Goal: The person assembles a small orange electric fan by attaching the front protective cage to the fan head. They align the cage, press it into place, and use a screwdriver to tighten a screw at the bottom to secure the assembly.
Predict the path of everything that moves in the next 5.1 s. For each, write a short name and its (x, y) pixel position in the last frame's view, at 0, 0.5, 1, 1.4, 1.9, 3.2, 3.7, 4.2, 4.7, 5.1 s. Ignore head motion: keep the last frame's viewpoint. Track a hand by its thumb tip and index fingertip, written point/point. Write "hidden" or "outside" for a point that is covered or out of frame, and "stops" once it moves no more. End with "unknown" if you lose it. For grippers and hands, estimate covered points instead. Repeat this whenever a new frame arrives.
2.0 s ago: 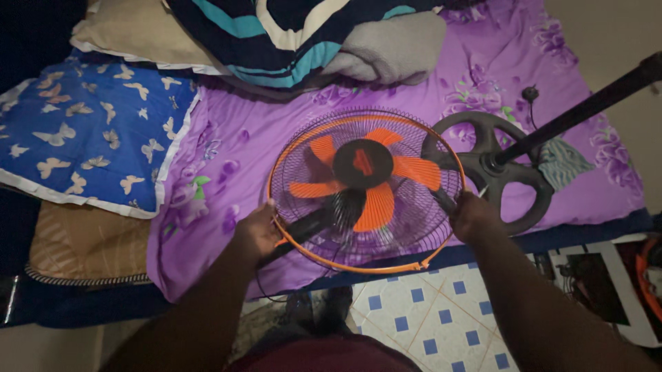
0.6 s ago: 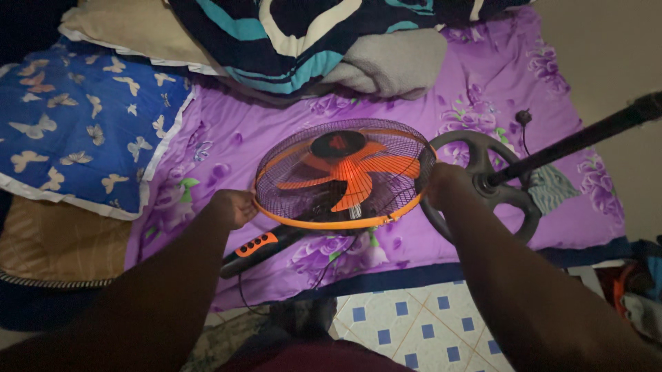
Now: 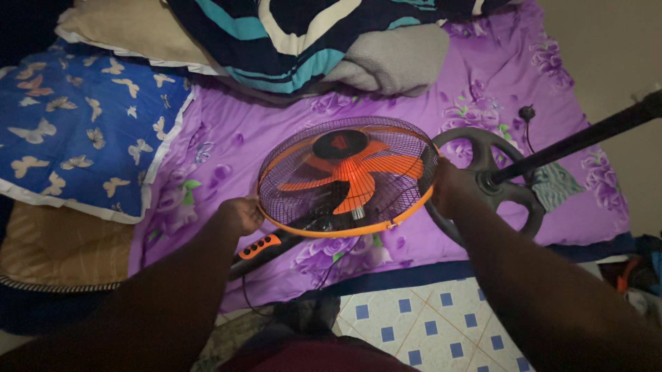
black wire front fan cage: (344, 167) (341, 163) (340, 166) (342, 167) (353, 183) (352, 190) (348, 183) (346, 184) (340, 186) (339, 188)
orange cage rim ring: (348, 181) (347, 181) (348, 181) (347, 183) (358, 207) (362, 204) (360, 198) (355, 197) stops
fan head with orange blades: (344, 186) (345, 183) (344, 187) (343, 188) (354, 203) (358, 210) (353, 201) (350, 200) stops
small screwdriver: hidden hidden hidden hidden (462, 217) (419, 118) (385, 97) (387, 102) (393, 92) (409, 111)
left hand: (255, 198)/(261, 197) (254, 199)/(262, 196) (264, 202)/(270, 194) (263, 205)/(263, 203) (260, 212)/(263, 206) (272, 240)/(274, 226) (284, 254)/(284, 251) (262, 246)/(272, 247) (287, 226)/(274, 225) (287, 230)/(266, 222)
right hand: (426, 176)/(422, 170) (440, 161)/(430, 170) (436, 187)/(434, 172) (432, 184)/(432, 176) (449, 215)/(443, 218) (412, 126)/(418, 122) (385, 111)/(393, 124) (384, 132)/(379, 122) (394, 121)/(383, 117) (403, 131)/(393, 133)

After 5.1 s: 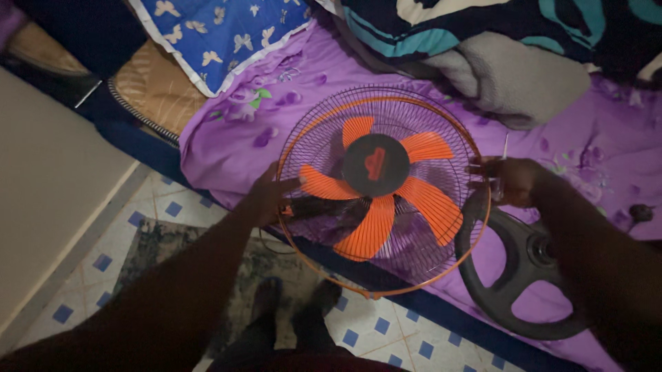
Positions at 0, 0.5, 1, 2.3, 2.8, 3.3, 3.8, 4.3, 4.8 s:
black wire front fan cage: (376, 180) (377, 184) (378, 186) (352, 192) (357, 190) (360, 187) (364, 194) (368, 191) (364, 196)
orange cage rim ring: (384, 196) (382, 203) (381, 205) (364, 209) (360, 206) (369, 199) (370, 211) (364, 206) (363, 208)
fan head with orange blades: (374, 195) (376, 202) (376, 204) (350, 207) (352, 206) (354, 204) (357, 208) stops
small screwdriver: (505, 151) (509, 197) (505, 203) (490, 217) (488, 219) (490, 216) (493, 222) (491, 224) (492, 218)
left hand: (301, 182)/(290, 165) (301, 182)/(294, 167) (299, 183)/(291, 170) (263, 143)/(260, 154) (264, 146)/(262, 156) (271, 144)/(277, 158) (267, 145)/(275, 153) (272, 141)/(277, 153) (273, 152)/(273, 163)
right hand: (483, 167)/(471, 164) (487, 196)/(475, 199) (488, 197)/(478, 206) (475, 213)/(465, 219) (474, 212)/(451, 220) (477, 211)/(461, 215) stops

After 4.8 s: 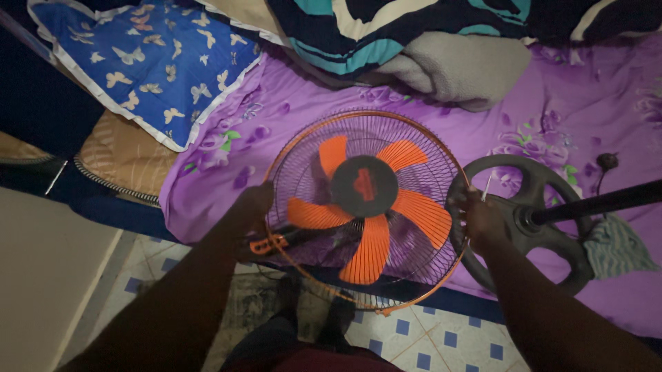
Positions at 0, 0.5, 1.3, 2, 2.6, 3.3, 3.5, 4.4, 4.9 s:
black wire front fan cage: (365, 199) (360, 199) (354, 196) (355, 205) (354, 205) (353, 202) (355, 204) (345, 212) (348, 211)
orange cage rim ring: (367, 211) (363, 208) (359, 207) (359, 212) (359, 213) (359, 211) (362, 212) (352, 214) (349, 220)
fan head with orange blades: (363, 214) (359, 214) (354, 214) (354, 218) (353, 218) (353, 216) (355, 218) (342, 226) (339, 229)
small screwdriver: (486, 187) (483, 183) (480, 187) (479, 188) (483, 195) (480, 209) (482, 233) (417, 326) (402, 346)
left hand: (269, 183)/(271, 193) (263, 189)/(265, 206) (269, 170)/(269, 181) (261, 187)/(268, 188) (254, 179)/(265, 184) (263, 185)/(268, 187) (254, 182)/(266, 186) (272, 189)/(266, 196) (276, 192)/(271, 197)
right hand: (473, 187)/(459, 193) (468, 183)/(457, 187) (465, 187)/(457, 192) (464, 186)/(459, 190) (467, 191)/(452, 198) (468, 204)/(456, 213) (464, 229)/(456, 241) (402, 316)/(393, 321) (388, 337)/(381, 335)

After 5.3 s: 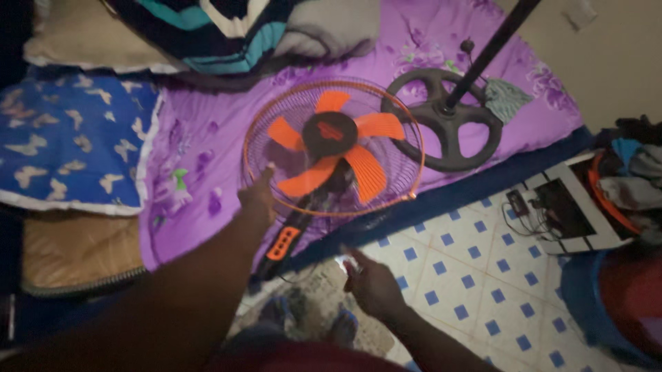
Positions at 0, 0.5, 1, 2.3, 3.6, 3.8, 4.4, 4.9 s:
black wire front fan cage: (329, 145) (335, 141) (332, 144) (325, 151) (296, 153) (292, 151) (295, 148) (287, 145)
orange cage rim ring: (333, 148) (338, 146) (335, 151) (332, 177) (330, 165) (327, 161) stops
small screwdriver: (344, 266) (319, 257) (316, 225) (361, 235) (350, 226) (353, 216) (355, 213) (355, 211)
left hand: (271, 166)/(253, 187) (284, 161)/(251, 187) (285, 161)/(252, 187) (268, 167)/(253, 194) (261, 189)/(268, 204) (255, 184)/(267, 195) (254, 180)/(265, 187) (231, 185)/(246, 201)
right hand: (344, 263)/(347, 243) (320, 268)/(327, 224) (313, 241)/(330, 204) (330, 232)/(336, 237) (327, 227)/(333, 225) (331, 215)/(339, 217) (329, 212)/(335, 219) (331, 211)/(337, 212)

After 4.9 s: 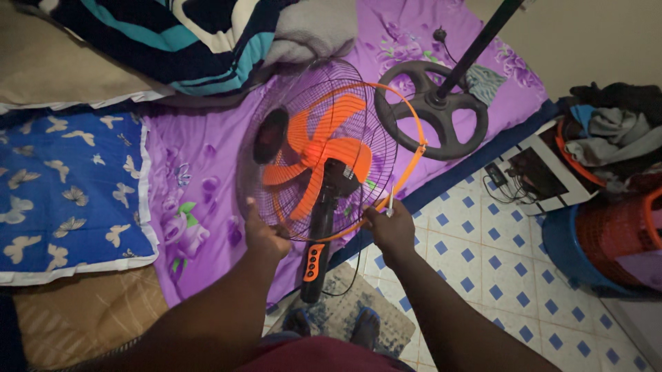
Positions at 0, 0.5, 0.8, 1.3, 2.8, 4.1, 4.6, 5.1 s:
black wire front fan cage: (298, 148) (267, 128) (284, 138) (309, 156) (304, 146) (252, 98) (201, 32) (270, 51)
orange cage rim ring: (350, 162) (351, 162) (349, 161) (348, 163) (348, 155) (373, 151) (377, 153) (363, 163)
small screwdriver: (390, 204) (391, 205) (389, 204) (387, 198) (395, 182) (434, 154) (432, 170) (418, 184)
left hand: (250, 198)/(264, 211) (245, 209)/(258, 221) (249, 203)/(261, 211) (264, 195)/(281, 203) (320, 167)/(288, 144) (252, 68)/(230, 52) (172, 7)/outside (243, 55)/outside
right hand: (366, 208)/(371, 208) (366, 207)/(370, 207) (364, 210)/(368, 205) (366, 205)/(366, 203) (373, 187)/(381, 187) (421, 160)/(416, 170) (418, 178)/(413, 183) (408, 183)/(399, 193)

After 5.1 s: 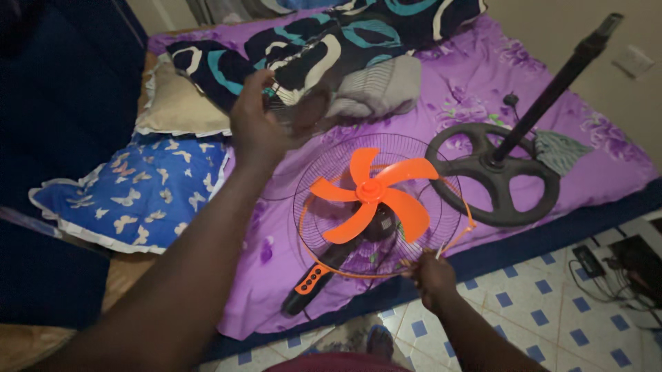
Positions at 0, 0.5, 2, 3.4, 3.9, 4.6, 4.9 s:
black wire front fan cage: (305, 114) (337, 134) (369, 186) (324, 178) (325, 165) stops
orange cage rim ring: (385, 220) (381, 218) (400, 212) (392, 216) (382, 210) (377, 204) (372, 207)
small screwdriver: (440, 253) (435, 248) (451, 255) (445, 252) (431, 240) (468, 200) (465, 159)
left hand: (265, 115)/(272, 74) (333, 166)/(334, 132) (391, 269)/(394, 203) (361, 239)/(354, 184) (311, 246)/(290, 252) (329, 252)/(329, 257) (332, 257)/(334, 260)
right hand: (429, 250)/(418, 259) (423, 247)/(417, 255) (417, 254)/(423, 257) (414, 248)/(416, 258) (404, 242)/(409, 245) (447, 187)/(444, 204) (444, 181)/(440, 161)

